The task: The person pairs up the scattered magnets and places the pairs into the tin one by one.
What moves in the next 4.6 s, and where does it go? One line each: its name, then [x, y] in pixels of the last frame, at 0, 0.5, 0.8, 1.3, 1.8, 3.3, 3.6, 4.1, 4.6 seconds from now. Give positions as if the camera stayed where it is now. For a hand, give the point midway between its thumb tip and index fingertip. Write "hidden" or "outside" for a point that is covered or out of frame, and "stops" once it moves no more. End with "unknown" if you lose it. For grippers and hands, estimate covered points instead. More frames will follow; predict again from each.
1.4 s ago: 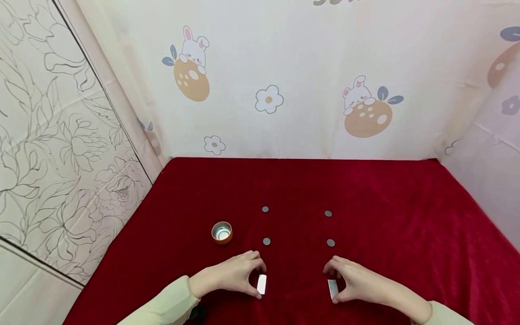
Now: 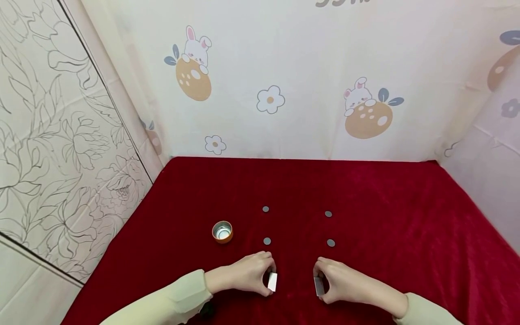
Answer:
silver rectangular magnet: [272, 282] [279, 281] [282, 282] [286, 281] [288, 283] [269, 256] [260, 247] [244, 236] [235, 228]
silver rectangular magnet: [319, 286] [312, 284] [309, 284] [299, 283] [296, 284] [277, 258] [267, 249] [250, 239] [241, 231]
left hand: [281, 286] [287, 286] [290, 287] [293, 286] [294, 287] [262, 254] [246, 242] [231, 232] [229, 231]
right hand: [330, 291] [322, 289] [318, 289] [308, 288] [305, 287] [282, 257] [273, 249] [258, 237] [248, 228]

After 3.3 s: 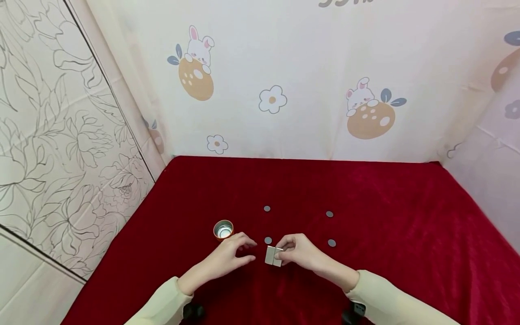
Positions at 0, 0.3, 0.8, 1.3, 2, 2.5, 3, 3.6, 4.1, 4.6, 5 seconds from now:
silver rectangular magnet: [270, 255] [261, 246] [245, 235] [236, 227] [226, 225] [222, 227] [220, 229] [219, 230] [223, 228] stops
silver rectangular magnet: [278, 257] [268, 248] [252, 238] [242, 230] [231, 228] [227, 229] stops
left hand: [263, 254] [248, 241] [232, 231] [231, 230] [229, 231] [229, 231] [230, 231] [230, 231] [230, 232] [237, 227] [250, 227]
right hand: [282, 257] [274, 248] [259, 236] [249, 227] [238, 225] [235, 226] [231, 228] [230, 227] [237, 227] [251, 233] [268, 237]

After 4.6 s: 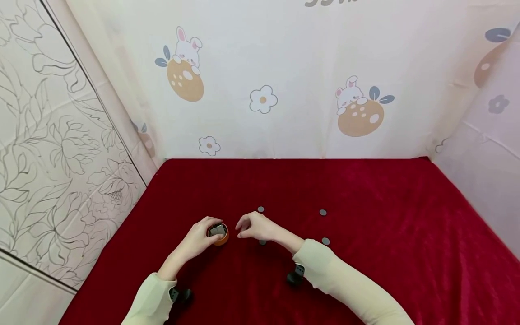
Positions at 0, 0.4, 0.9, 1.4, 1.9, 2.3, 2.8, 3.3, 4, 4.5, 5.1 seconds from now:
dark round magnet: [262, 242] [262, 242] [262, 242] [262, 242] [262, 242] [265, 239] [265, 239] [272, 240] [281, 240] [285, 242] [286, 242]
dark round magnet: [326, 241] [326, 241] [326, 241] [326, 241] [326, 241] [327, 240] [326, 239] [313, 239] [299, 240] [294, 240] [291, 241]
left hand: [230, 229] [243, 229] [261, 232] [272, 237] [277, 243] [275, 243] [275, 243] [282, 244] [292, 245] [295, 246] [297, 245]
right hand: [244, 235] [262, 238] [289, 233] [317, 232] [330, 241] [332, 243] [333, 242] [321, 242] [306, 244] [301, 245] [298, 246]

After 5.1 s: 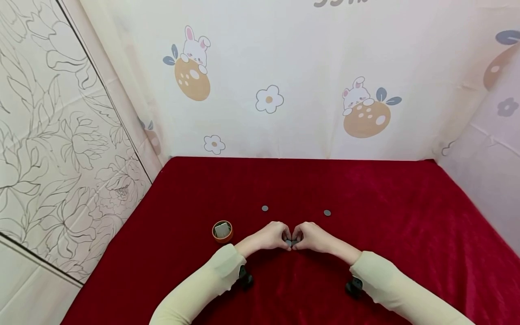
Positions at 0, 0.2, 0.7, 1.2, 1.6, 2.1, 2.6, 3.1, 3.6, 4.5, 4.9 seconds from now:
dark round magnet: [288, 243] [288, 243] [288, 244] [288, 243] [288, 244] [279, 241] [260, 235] [242, 229] [228, 229] [218, 232] [219, 232]
dark round magnet: [294, 242] [294, 242] [294, 242] [293, 242] [293, 241] [283, 238] [264, 232] [246, 228] [232, 228] [222, 230] [223, 234]
left hand: [299, 246] [298, 245] [289, 240] [271, 238] [252, 235] [235, 230] [227, 230] [226, 231] [227, 232] [226, 233] [227, 228]
right hand: [301, 247] [301, 246] [297, 244] [294, 246] [294, 247] [287, 243] [268, 237] [248, 232] [235, 232] [226, 232] [235, 232]

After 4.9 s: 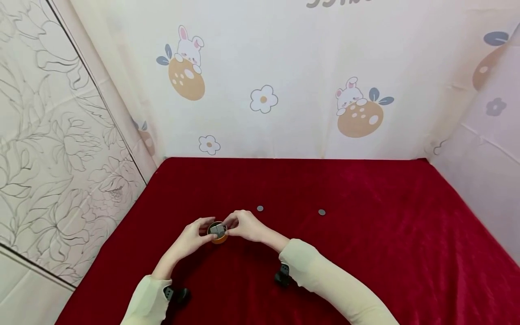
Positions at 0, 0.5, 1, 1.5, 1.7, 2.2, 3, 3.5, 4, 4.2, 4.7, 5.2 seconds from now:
dark round magnet: [260, 209] [260, 209] [260, 209] [260, 209] [260, 209] [260, 209] [261, 209] [266, 211] [277, 214] [279, 215] stops
dark round magnet: [322, 212] [322, 212] [322, 212] hidden hidden hidden [322, 212] [313, 213] [293, 215] [290, 215] [287, 217] [285, 215]
left hand: [223, 227] [236, 217] [254, 209] [263, 208] [265, 208] [271, 207] [272, 210] [276, 213] [287, 216] [289, 217] [292, 218] [288, 212]
right hand: [231, 231] [255, 222] [277, 215] [302, 208] [310, 206] [326, 209] [330, 214] [321, 215] [301, 217] [298, 217] [295, 219] [289, 217]

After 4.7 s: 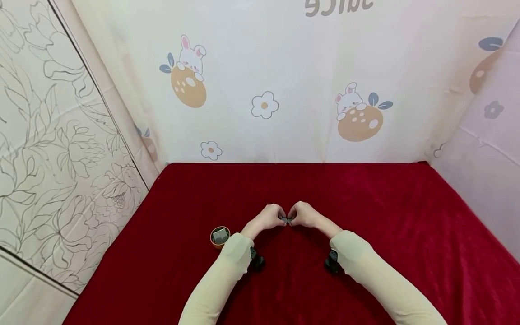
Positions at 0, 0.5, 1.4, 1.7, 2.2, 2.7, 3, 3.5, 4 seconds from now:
dark round magnet: [285, 220] [284, 220] [283, 222] [280, 221] [269, 221] [257, 222] [247, 224] [234, 228] [222, 233]
dark round magnet: [289, 220] [288, 219] [287, 220] [284, 219] [273, 219] [261, 221] [251, 223] [237, 227] [226, 232]
left hand: [294, 222] [290, 216] [269, 222] [257, 224] [242, 229] [230, 232] [225, 233] stops
right hand: [297, 222] [292, 221] [291, 223] [288, 221] [277, 221] [264, 223] [255, 225] [240, 230] [230, 235]

